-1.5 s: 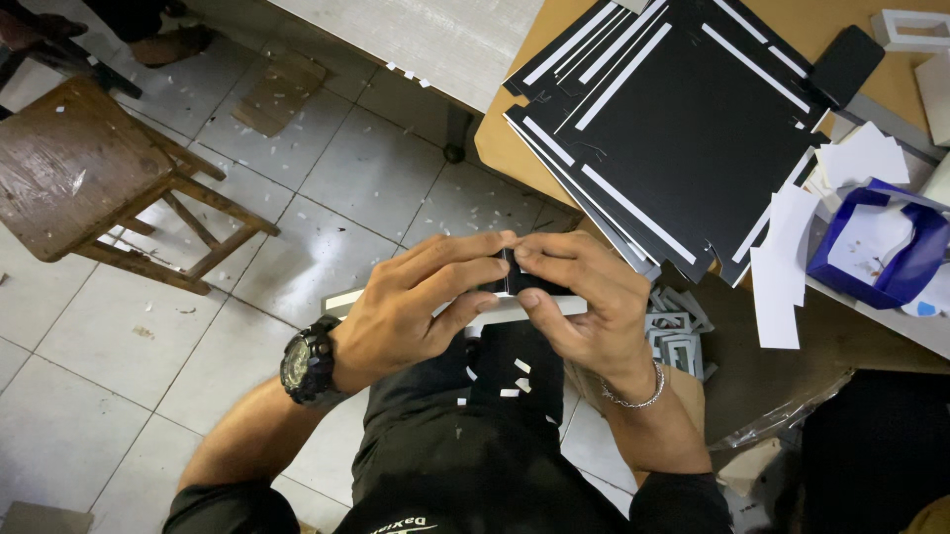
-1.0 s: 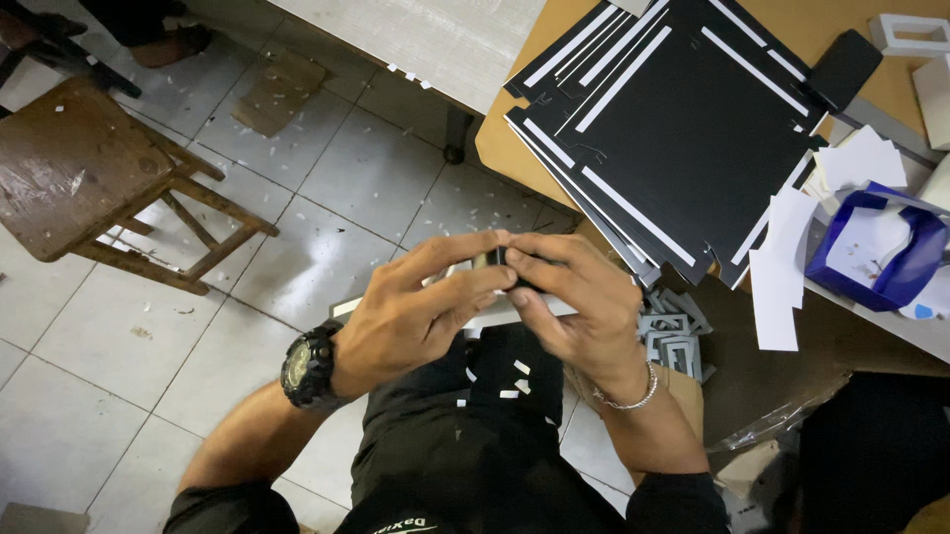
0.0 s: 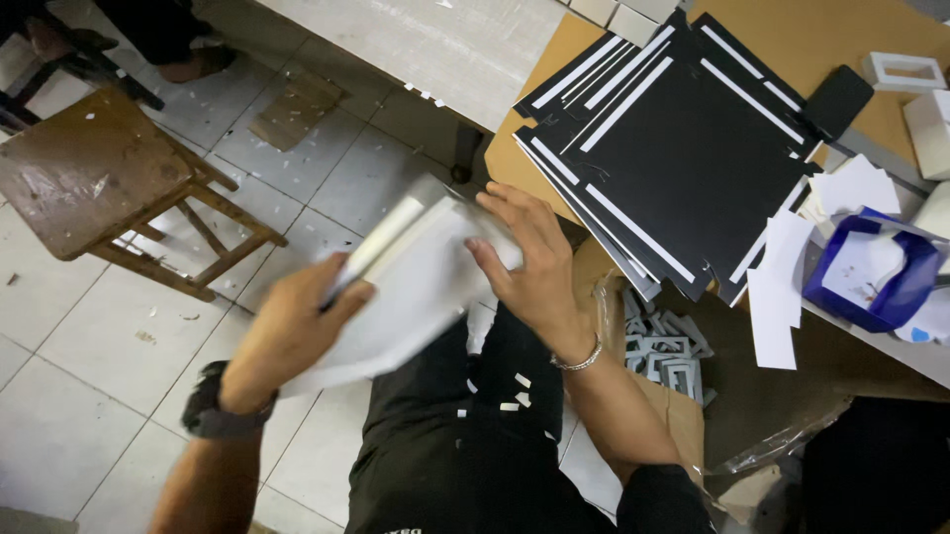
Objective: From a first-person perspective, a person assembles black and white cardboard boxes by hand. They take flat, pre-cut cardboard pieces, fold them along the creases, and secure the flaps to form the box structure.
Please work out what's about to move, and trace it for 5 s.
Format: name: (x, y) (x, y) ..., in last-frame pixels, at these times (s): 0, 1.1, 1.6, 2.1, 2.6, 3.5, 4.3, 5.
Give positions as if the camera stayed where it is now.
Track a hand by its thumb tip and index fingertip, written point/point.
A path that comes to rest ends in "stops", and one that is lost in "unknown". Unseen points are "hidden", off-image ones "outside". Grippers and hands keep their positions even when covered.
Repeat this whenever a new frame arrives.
assembled black and white cardboard box: (404, 297) outside outside stops
black pre-cut cardboard sheet with tape strips: (695, 160) (723, 132) (721, 120) (715, 130) (716, 127) (718, 147) stops
blue plastic container: (873, 270) (873, 270) (873, 270) (873, 270) (873, 270) (873, 270) (931, 247) outside
bunch of white paper strips: (791, 255) (791, 255) (791, 255) (791, 255) (819, 221) (846, 212) (835, 227) (835, 227)
left hand: (373, 293)/(356, 269) (412, 12)/outside (601, 213)/(627, 163) (610, 199)/(624, 198) (604, 200)/(628, 197) (583, 220)/(619, 201) stops
right hand: (469, 234)/(480, 196) (623, 246)/(644, 214) (634, 233)/(637, 214) (679, 241)/(694, 214) (757, 321)/(781, 278) (797, 265)/(841, 259) (844, 293)/(874, 293) outside

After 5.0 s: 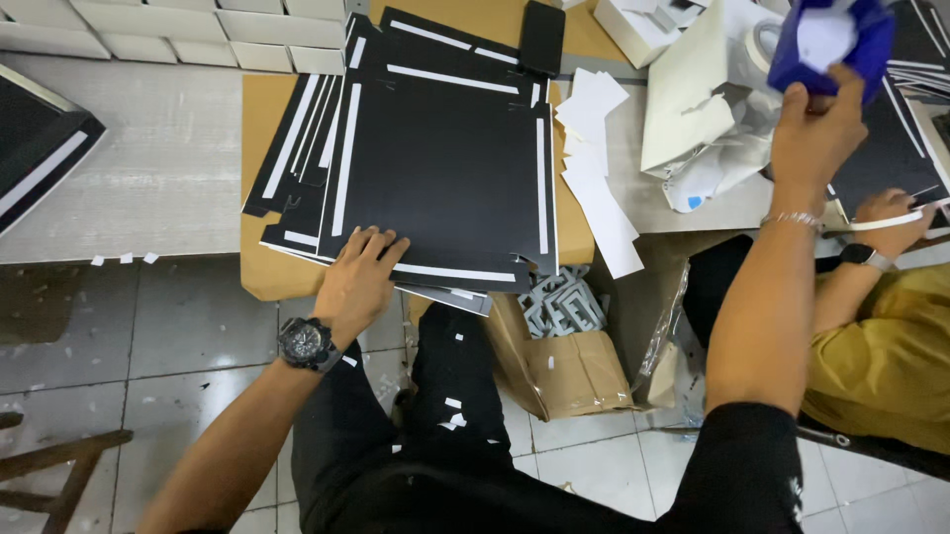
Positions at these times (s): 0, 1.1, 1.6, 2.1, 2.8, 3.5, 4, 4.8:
black pre-cut cardboard sheet with tape strips: (445, 171) (433, 170) (433, 162) (431, 160) (431, 158) (432, 160) (432, 156) (432, 145)
blue plastic container: (831, 44) (783, 60) stops
left hand: (383, 274)/(405, 239) (411, 258)/(399, 250) (404, 224)/(406, 192) (408, 237)/(402, 194) (405, 263)/(415, 248) (405, 263)/(409, 246) (399, 256)/(407, 247) (401, 224)/(404, 206)
right hand: (801, 89)/(827, 63) (471, 264)/(478, 250) (409, 296)/(403, 233) (499, 274)/(491, 239) (459, 262)/(447, 246) (460, 259)/(448, 249) (461, 253)/(458, 252) (436, 229)/(444, 215)

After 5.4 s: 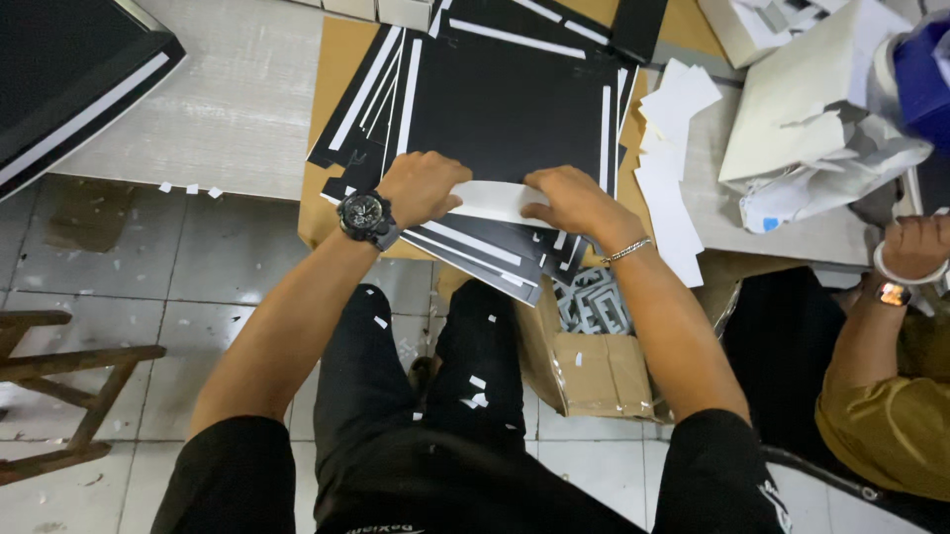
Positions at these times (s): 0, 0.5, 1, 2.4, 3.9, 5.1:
left hand: (457, 199)/(465, 183) (455, 199)/(466, 189) (453, 216)/(462, 213) (460, 203)/(468, 191) (459, 189)/(463, 191) (459, 226)/(485, 208)
right hand: (521, 211)/(526, 193) (540, 213)/(542, 197) (542, 226)/(539, 230) (534, 218)/(537, 190) (519, 202)/(534, 203) (503, 203)/(523, 197)

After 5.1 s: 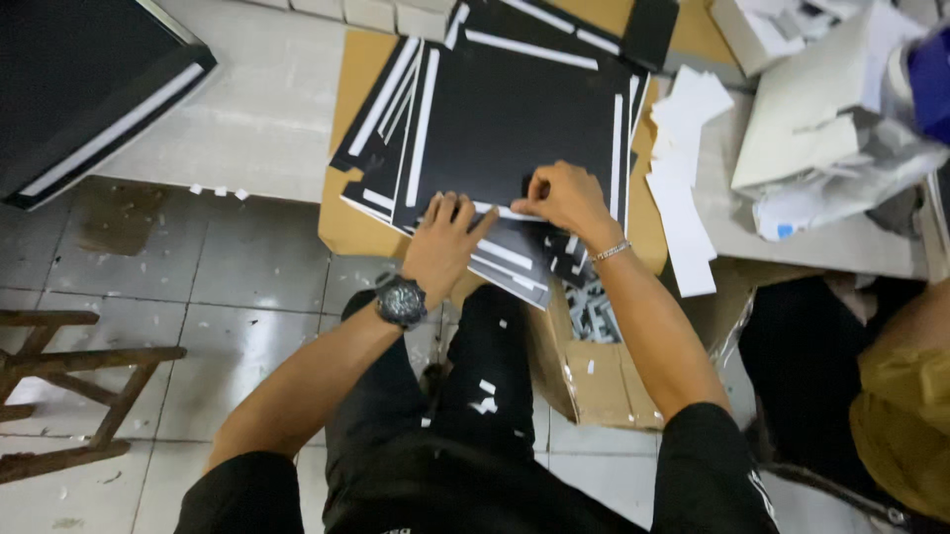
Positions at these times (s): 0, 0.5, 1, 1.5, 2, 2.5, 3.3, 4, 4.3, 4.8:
black pre-cut cardboard sheet with tape strips: (520, 131) (517, 128) (510, 123) (515, 125) (515, 127) (518, 134) (488, 171) (499, 170) (494, 169) (498, 153)
left hand: (470, 229)/(496, 212) (480, 234)/(490, 209) (476, 239)/(488, 213) (479, 238)/(489, 214) (470, 220)/(476, 201) (453, 209)/(461, 195) (435, 222)/(446, 203) (463, 290)/(461, 216) (433, 248)/(449, 225) (445, 215)/(448, 195)
right hand: (514, 207)/(532, 201) (557, 219)/(582, 216) (467, 201)/(490, 191) (499, 207)/(522, 198) (573, 219)/(595, 216) (599, 228)/(607, 222) (617, 187)/(664, 147) (557, 275)/(542, 229) (554, 264)/(533, 235) (550, 231)/(552, 226)

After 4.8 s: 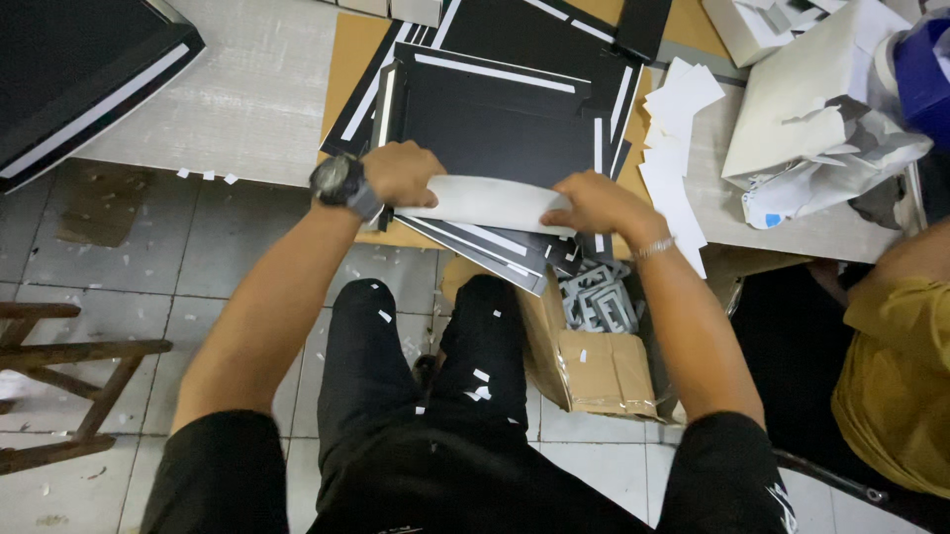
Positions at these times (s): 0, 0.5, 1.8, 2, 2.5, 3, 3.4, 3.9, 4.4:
black pre-cut cardboard sheet with tape strips: (497, 141) (490, 129) (483, 123) stops
left hand: (443, 203)/(446, 183) (448, 186)/(456, 158) (431, 200)/(434, 163) (432, 199)/(430, 174) (423, 206)/(416, 191) (462, 189)/(458, 178) (454, 184)/(450, 185) (452, 185)/(458, 189) (449, 188)/(455, 193)
right hand: (549, 220)/(550, 215) (516, 206)/(516, 157) (481, 200)/(471, 152) (476, 202)/(465, 157) (478, 197)/(471, 181) (520, 196)/(513, 177) (523, 198)/(523, 188) (552, 201)/(539, 192) (555, 199)/(551, 199)

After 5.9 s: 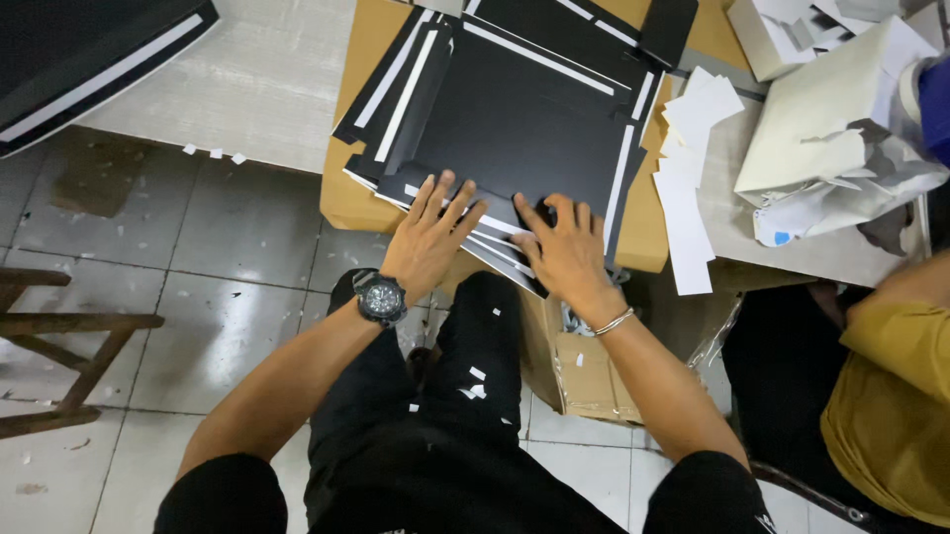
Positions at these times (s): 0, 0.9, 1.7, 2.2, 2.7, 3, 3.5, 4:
left hand: (456, 228)/(484, 204) (461, 235)/(479, 203) (460, 229)/(484, 202) (450, 245)/(485, 205) (458, 236)/(487, 200) (459, 245)/(489, 204) (441, 223)/(449, 187) (448, 173)/(456, 153)
right hand: (522, 240)/(518, 202) (418, 168)/(438, 157) (550, 218)/(574, 217) (583, 229)/(602, 225) (564, 226)/(582, 214) (561, 227)/(575, 213) (538, 226)/(546, 192) (500, 189)/(498, 174)

